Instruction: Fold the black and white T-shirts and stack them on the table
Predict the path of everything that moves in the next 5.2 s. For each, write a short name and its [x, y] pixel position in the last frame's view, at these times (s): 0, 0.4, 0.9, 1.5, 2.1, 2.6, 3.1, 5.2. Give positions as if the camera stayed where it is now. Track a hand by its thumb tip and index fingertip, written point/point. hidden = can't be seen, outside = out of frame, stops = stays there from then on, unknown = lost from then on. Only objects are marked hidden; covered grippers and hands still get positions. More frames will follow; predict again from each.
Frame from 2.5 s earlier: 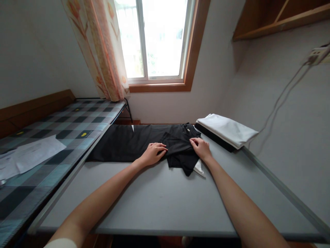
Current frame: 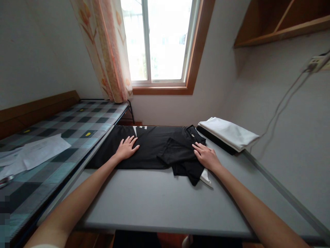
black Nike T-shirt: [152, 147] [151, 153] [151, 154] [151, 154] [151, 150] [154, 142] [154, 142] [159, 148]
black T-shirt with yellow patch: [187, 171] [193, 185] stops
right hand: [195, 151]/[192, 146] [200, 159]/[196, 153] [204, 167]/[200, 161] [209, 165]/[202, 163] [207, 154]/[204, 155] [198, 142]/[197, 142] [198, 142]/[199, 141] [202, 150]/[203, 153]

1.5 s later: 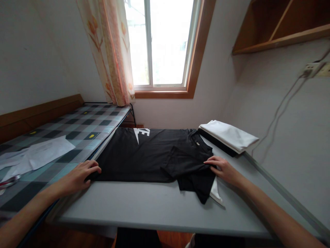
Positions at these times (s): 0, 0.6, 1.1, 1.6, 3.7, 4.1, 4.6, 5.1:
black Nike T-shirt: [154, 155] [153, 151] [156, 144] [156, 144] [161, 150] [162, 149] [161, 149] [159, 150]
black T-shirt with yellow patch: [196, 186] [196, 186] [196, 186] [196, 186] [196, 186] [196, 186] [196, 186] [159, 182]
left hand: [85, 180]/[100, 173] [97, 153]/[98, 153] unknown
right hand: [210, 166]/[204, 164] [208, 156]/[205, 156] [199, 144]/[198, 144] [200, 144]/[200, 143] [203, 152]/[205, 155] [203, 153]/[206, 156] [196, 148]/[195, 145] [184, 153]/[184, 146]

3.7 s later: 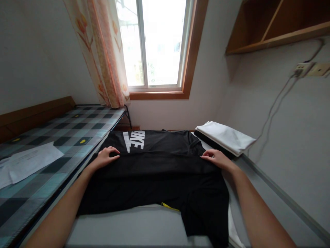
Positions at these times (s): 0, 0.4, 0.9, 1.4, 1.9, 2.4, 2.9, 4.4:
black Nike T-shirt: [157, 154] [158, 154] [157, 153] [155, 154] [154, 157] [152, 161] stops
black T-shirt with yellow patch: [155, 192] [155, 192] [155, 192] [155, 191] [154, 198] [152, 207] [154, 205] [154, 205]
right hand: [200, 156]/[202, 158] [201, 157]/[204, 160] [193, 152]/[192, 148] [181, 158]/[180, 149] [181, 162]/[180, 153] [179, 156]/[180, 154] [177, 132]/[180, 130] [191, 148]/[191, 141]

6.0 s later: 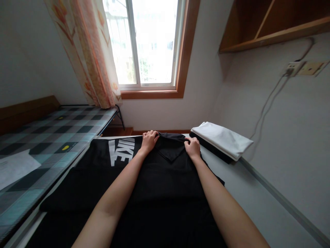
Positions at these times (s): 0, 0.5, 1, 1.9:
black Nike T-shirt: [148, 171] [149, 170] [146, 168] [139, 172]
left hand: [159, 136]/[158, 135] [144, 140]/[145, 138] [103, 143]/[105, 141] [59, 192]/[67, 189]
right hand: [187, 141]/[185, 138] [185, 143]/[184, 142] [185, 142]/[184, 142] [204, 171]/[198, 169]

